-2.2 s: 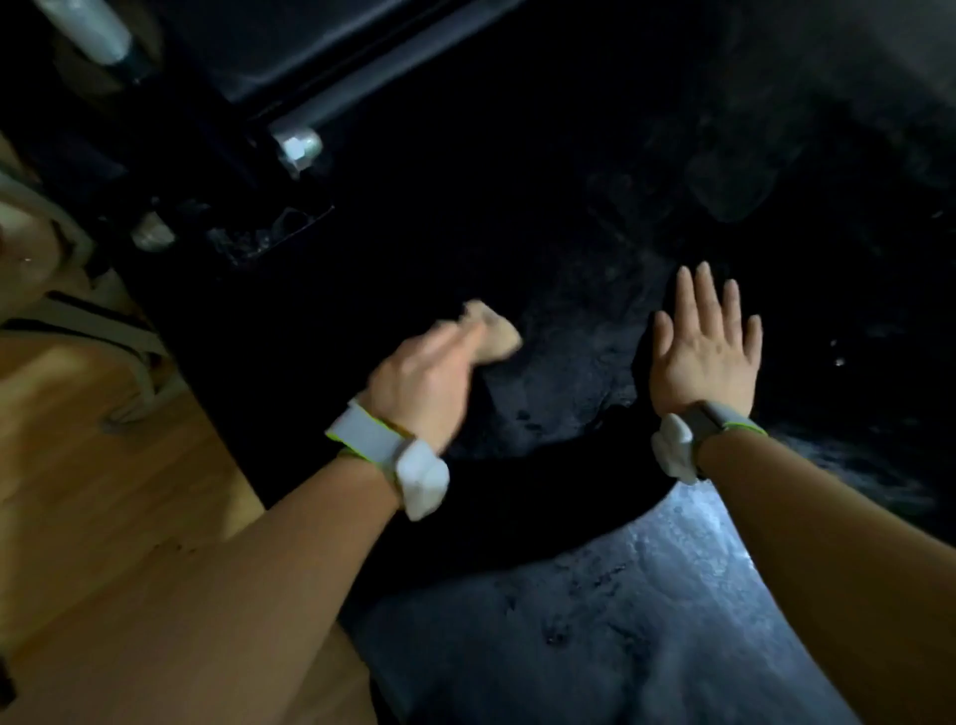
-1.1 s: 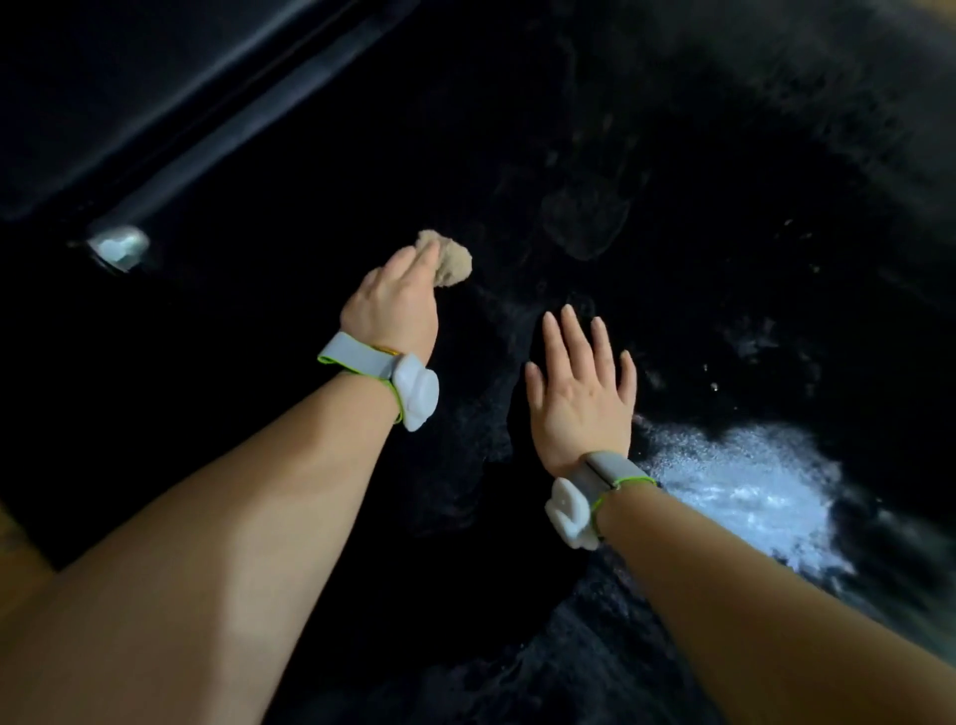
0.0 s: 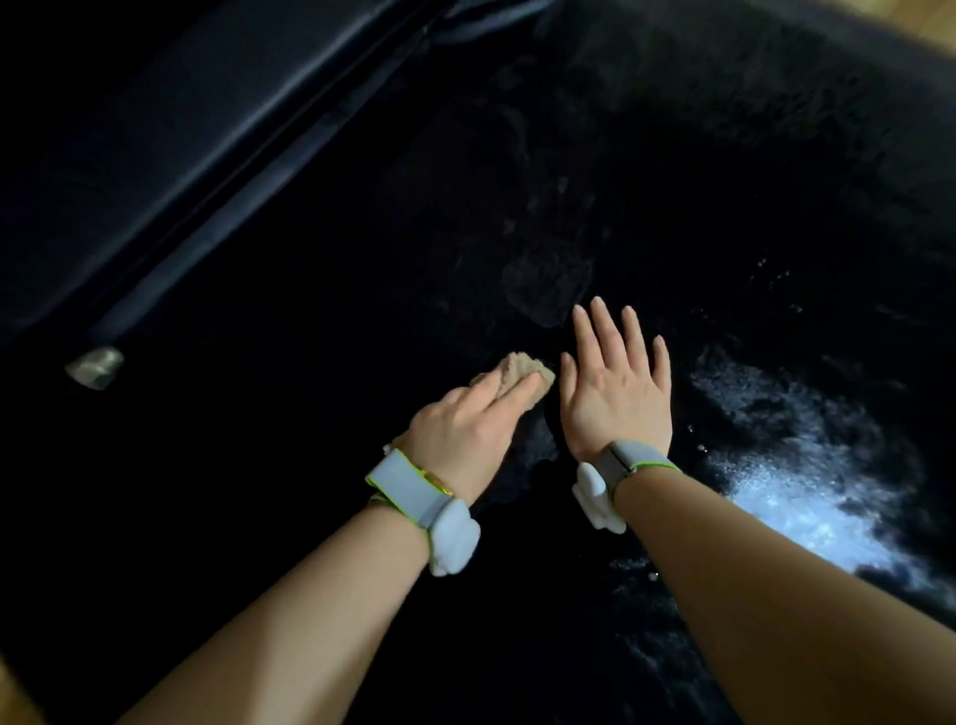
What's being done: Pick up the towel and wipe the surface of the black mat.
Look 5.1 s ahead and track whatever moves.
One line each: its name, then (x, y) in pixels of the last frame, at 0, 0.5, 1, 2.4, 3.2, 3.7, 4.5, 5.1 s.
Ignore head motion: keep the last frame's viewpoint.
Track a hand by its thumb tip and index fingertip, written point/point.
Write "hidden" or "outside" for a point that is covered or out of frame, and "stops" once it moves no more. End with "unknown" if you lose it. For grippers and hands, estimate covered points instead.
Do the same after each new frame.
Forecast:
small beige towel: (520, 378) (545, 350) (554, 354) (494, 171) (523, 159) (734, 287) (656, 248) (687, 348)
left hand: (509, 410)/(535, 379) (536, 376)/(560, 344) (548, 377)/(566, 350) (489, 184)/(502, 162) (508, 171)/(525, 152) (698, 293)/(749, 283) (630, 262)/(640, 224) (646, 357)/(678, 333)
right hand: (569, 354)/(585, 305) (572, 355)/(586, 310) (575, 356)/(584, 308) (662, 284)/(683, 242) (760, 328)/(792, 290) (761, 331)/(789, 293) (763, 334)/(793, 294) (757, 340)/(787, 300)

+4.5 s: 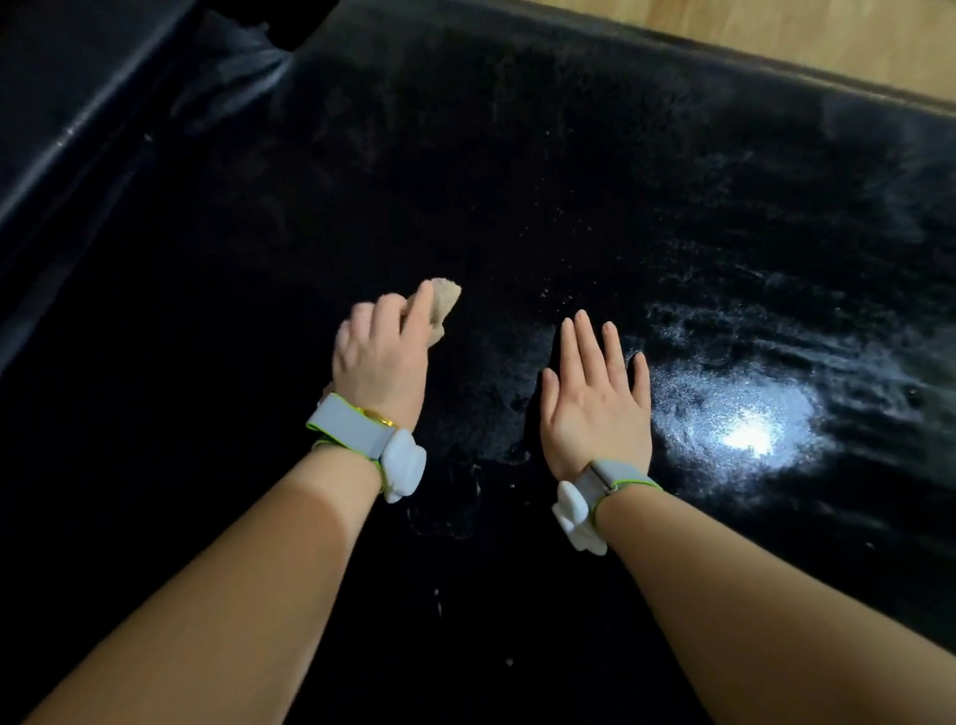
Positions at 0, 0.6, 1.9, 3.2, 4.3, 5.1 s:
small beige towel: (438, 306) (484, 405) (479, 594) (517, 615) (413, 642) outside
left hand: (418, 327)/(413, 289) (446, 428)/(474, 392) (463, 617)/(494, 578) (483, 631)/(518, 603) (386, 681)/(412, 634) outside
right hand: (553, 368)/(574, 318) (552, 373)/(571, 323) (535, 475)/(555, 419) (598, 545)/(607, 483) outside/(574, 674) outside/(574, 673)

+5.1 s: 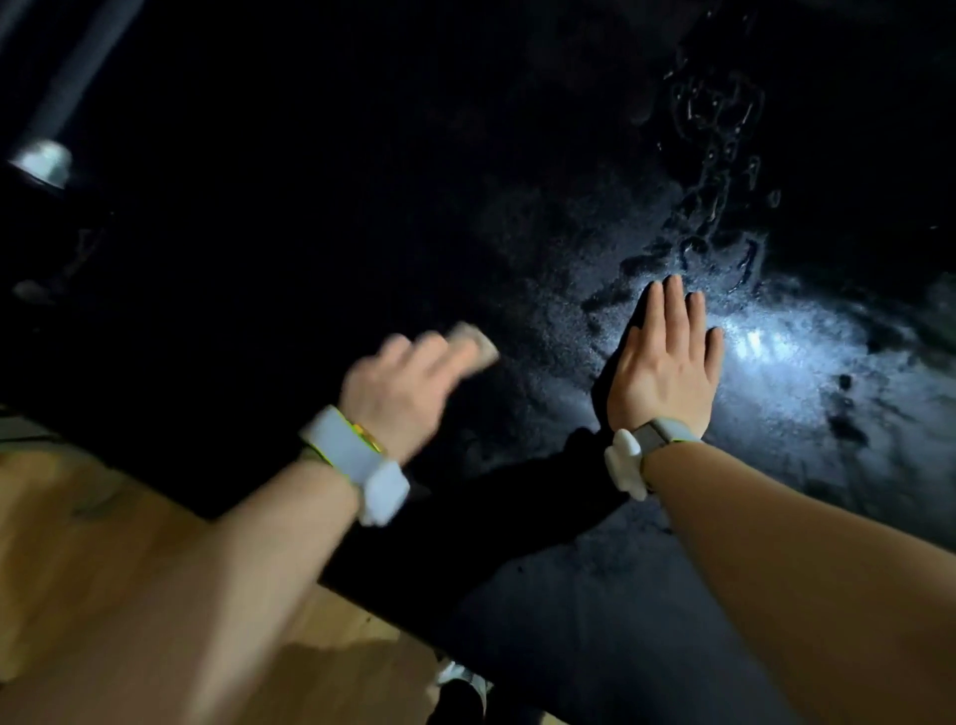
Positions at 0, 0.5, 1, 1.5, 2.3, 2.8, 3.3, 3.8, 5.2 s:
small beige towel: (471, 348) (432, 313) (438, 465) (455, 533) (441, 499) (620, 588) (640, 524) (687, 462) (627, 299)
left hand: (443, 366)/(471, 338) (402, 337)/(427, 310) (398, 483)/(434, 449) (427, 561)/(456, 529) (411, 527)/(433, 488) (583, 600)/(628, 580) (604, 536)/(633, 507) (662, 461)/(691, 449) (617, 323)/(626, 281)
right hand: (641, 330)/(665, 282) (550, 426)/(581, 375) (551, 421)/(580, 371) (552, 421)/(582, 371) (612, 435)/(635, 381) (709, 456)/(726, 404) stops

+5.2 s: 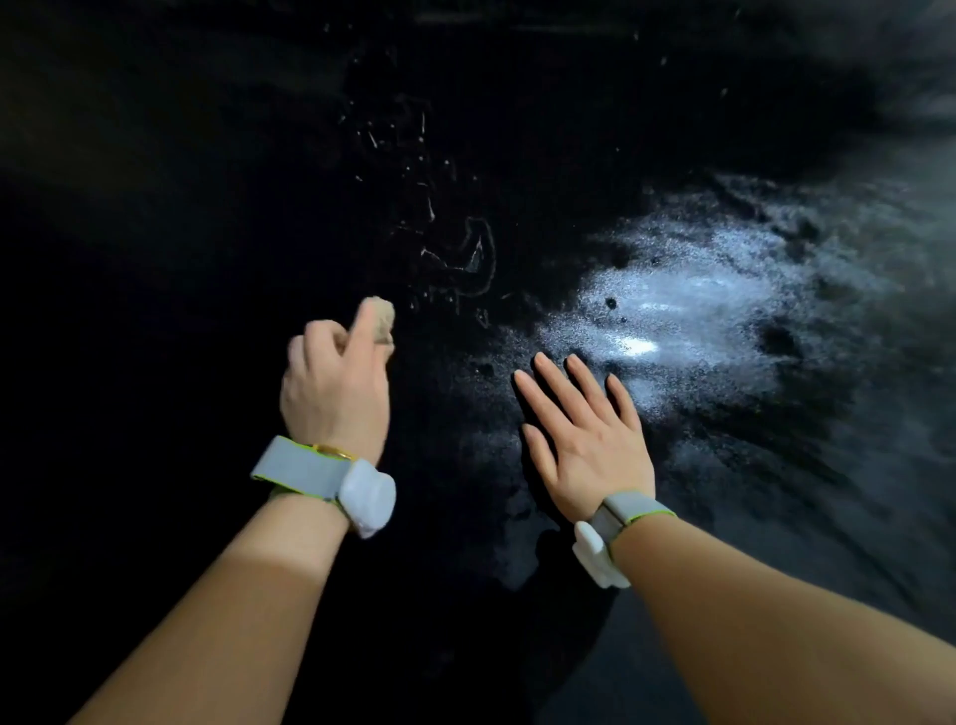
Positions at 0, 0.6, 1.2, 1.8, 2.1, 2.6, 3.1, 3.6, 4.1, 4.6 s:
small beige towel: (379, 324) (520, 382) (397, 266) (354, 197) (355, 199) (464, 207) (492, 201) (510, 145) (314, 84) (503, 154)
left hand: (382, 350)/(369, 310) (492, 396)/(503, 386) (369, 285)/(379, 260) (347, 202)/(346, 184) (362, 219)/(333, 185) (432, 214)/(451, 212) (464, 221)/(485, 208) (491, 176)/(505, 160) (315, 90)/(309, 77) (477, 197)/(488, 177)
right hand: (531, 423)/(524, 373) (532, 425)/(531, 376) (528, 281)/(539, 235) (530, 242)/(548, 198) (528, 242)/(546, 200) (531, 241)/(548, 203) (530, 245)/(548, 209) (532, 247)/(551, 212) (529, 247)/(548, 209) (525, 239)/(542, 197)

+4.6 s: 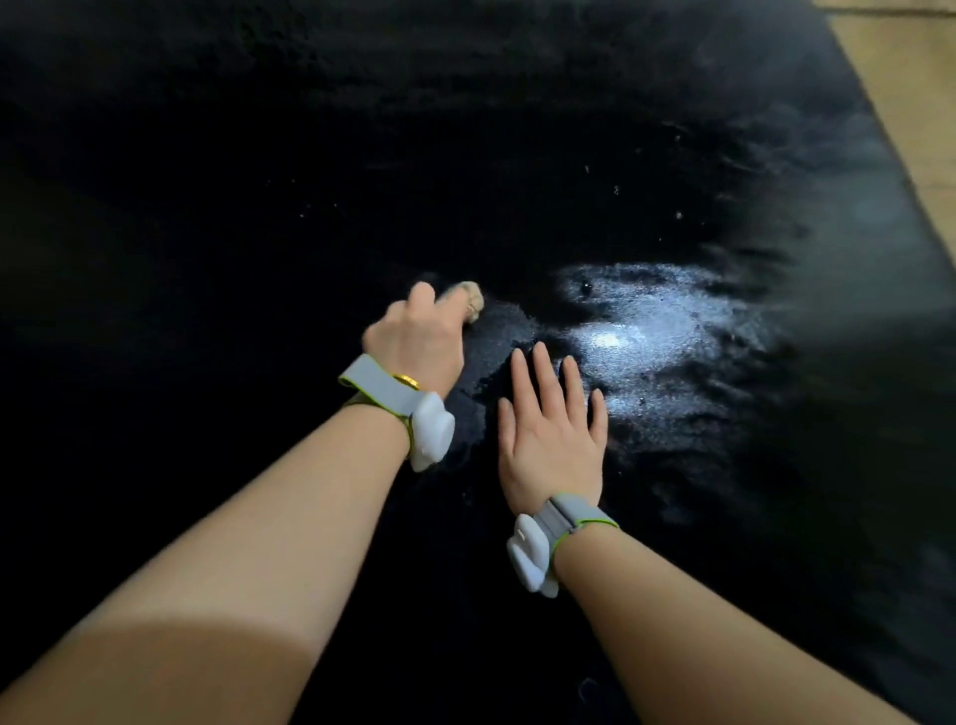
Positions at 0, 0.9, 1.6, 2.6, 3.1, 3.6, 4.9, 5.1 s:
small beige towel: (466, 302) (465, 274) (591, 444) (429, 454) (431, 488) (403, 479) (421, 678) (421, 669)
left hand: (443, 347)/(453, 326) (454, 286)/(435, 282) (546, 437)/(543, 443) (397, 474)/(400, 469) (403, 517)/(409, 503) (379, 505)/(369, 492) (391, 724)/(384, 677) (385, 707)/(379, 689)
right hand: (501, 402)/(513, 349) (639, 371)/(655, 325) (640, 370)/(655, 325) (617, 458)/(639, 406) (619, 460)/(642, 407) (672, 610)/(677, 541) (672, 644)/(681, 576) outside/(670, 693)

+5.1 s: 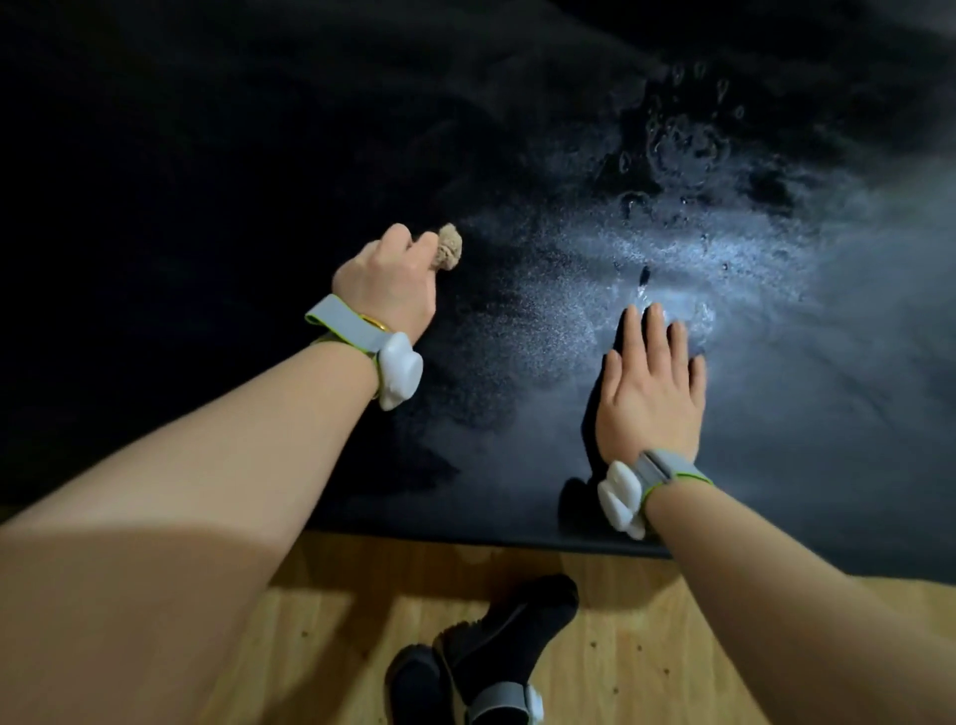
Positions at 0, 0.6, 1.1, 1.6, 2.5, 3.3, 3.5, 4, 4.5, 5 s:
small beige towel: (445, 247) (347, 343) (323, 370) (408, 383) (631, 442) (599, 328) (601, 329) (594, 266) (632, 242) (653, 219)
left hand: (415, 267)/(411, 257) (329, 362)/(324, 360) (306, 394)/(298, 385) (375, 408)/(376, 397) (597, 463)/(597, 450) (574, 352)/(572, 340) (584, 349)/(573, 338) (568, 276)/(566, 263) (609, 241)/(608, 237) (627, 215)/(627, 217)
right hand: (617, 358)/(637, 309) (618, 355)/(636, 308) (619, 355)/(638, 307) (616, 356)/(635, 308) (708, 387)/(719, 336) (706, 382)/(720, 330) (714, 351)/(714, 319) (702, 287)/(695, 251) stops

